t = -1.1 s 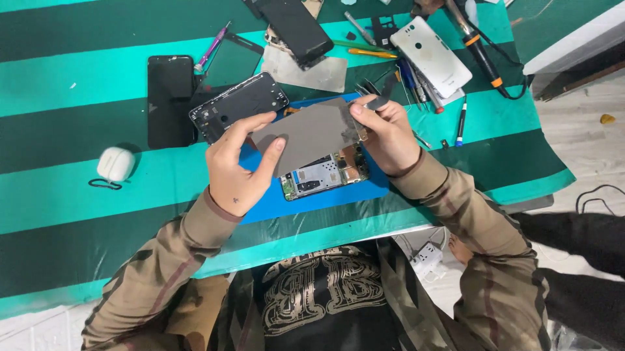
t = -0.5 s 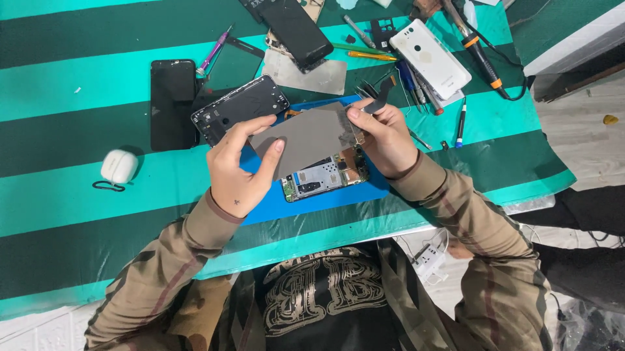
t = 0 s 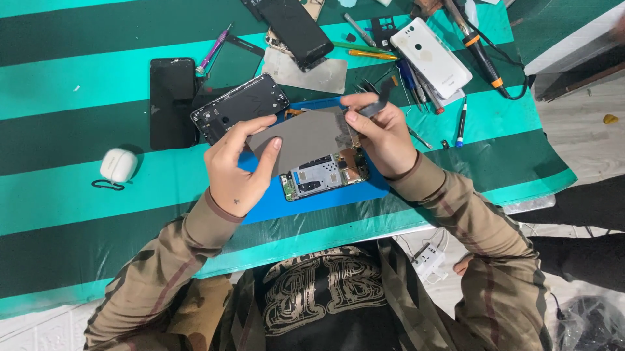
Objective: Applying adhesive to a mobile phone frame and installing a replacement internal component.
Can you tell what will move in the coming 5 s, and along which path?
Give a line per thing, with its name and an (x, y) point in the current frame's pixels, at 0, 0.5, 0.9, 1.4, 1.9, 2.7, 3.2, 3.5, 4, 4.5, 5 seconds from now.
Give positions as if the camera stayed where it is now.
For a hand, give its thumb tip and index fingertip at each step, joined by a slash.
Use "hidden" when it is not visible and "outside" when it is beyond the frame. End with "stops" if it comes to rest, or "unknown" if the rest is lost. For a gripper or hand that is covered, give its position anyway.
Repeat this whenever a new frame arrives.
phone display panel with flex cable: (302, 139) (304, 143) (304, 143) (305, 141) (306, 141) (305, 143) (304, 142) (302, 141) (284, 126) (291, 129) (307, 149)
left hand: (275, 138)/(275, 121) (278, 142)/(277, 124) (273, 141)/(272, 125) (277, 141)/(278, 125) (277, 141)/(278, 125) (279, 140)/(280, 126) (278, 140)/(279, 125) (274, 137)/(273, 121) (257, 124)/(249, 105) (260, 124)/(250, 110) (277, 167)/(276, 163)
right hand: (345, 114)/(344, 100) (345, 117)/(339, 106) (346, 116)/(343, 103) (348, 117)/(345, 106) (348, 116)/(346, 106) (348, 116)/(346, 117) (347, 116)/(346, 107) (347, 115)/(350, 96) (470, 8)/(481, 7) (442, 4)/(457, 4) (373, 156)/(375, 89)

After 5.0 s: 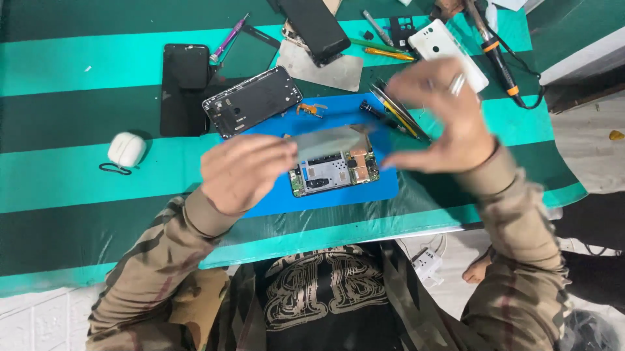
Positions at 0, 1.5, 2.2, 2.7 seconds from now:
left hand: (292, 161)/(292, 157) (306, 175)/(305, 185) (306, 177)/(301, 185) (305, 193)/(306, 182)
right hand: (388, 157)/(396, 88) (384, 165)/(388, 169) (375, 164)/(382, 171) (372, 166)/(375, 163)

